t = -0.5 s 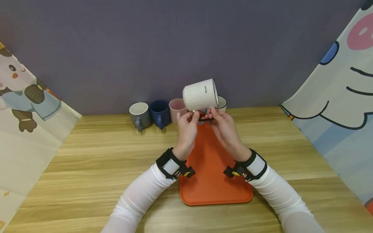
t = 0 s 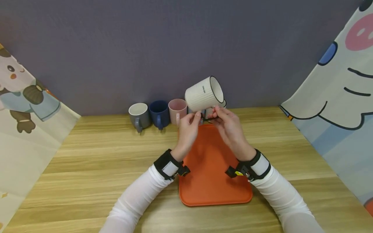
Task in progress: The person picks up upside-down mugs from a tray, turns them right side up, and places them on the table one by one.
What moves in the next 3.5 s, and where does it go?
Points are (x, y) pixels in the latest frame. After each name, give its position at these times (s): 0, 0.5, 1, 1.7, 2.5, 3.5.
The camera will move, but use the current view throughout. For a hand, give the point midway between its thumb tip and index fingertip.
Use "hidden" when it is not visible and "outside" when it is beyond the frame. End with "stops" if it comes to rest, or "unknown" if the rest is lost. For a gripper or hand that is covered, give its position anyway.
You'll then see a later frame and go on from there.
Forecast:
white ribbed mug with black rim: (205, 96) (216, 96) (230, 98) (240, 99) (243, 104) (238, 107)
left hand: (203, 114) (198, 122) (184, 126) (169, 129) (149, 131) (138, 131)
right hand: (217, 108) (227, 107) (240, 107) (249, 106) (249, 108) (244, 110)

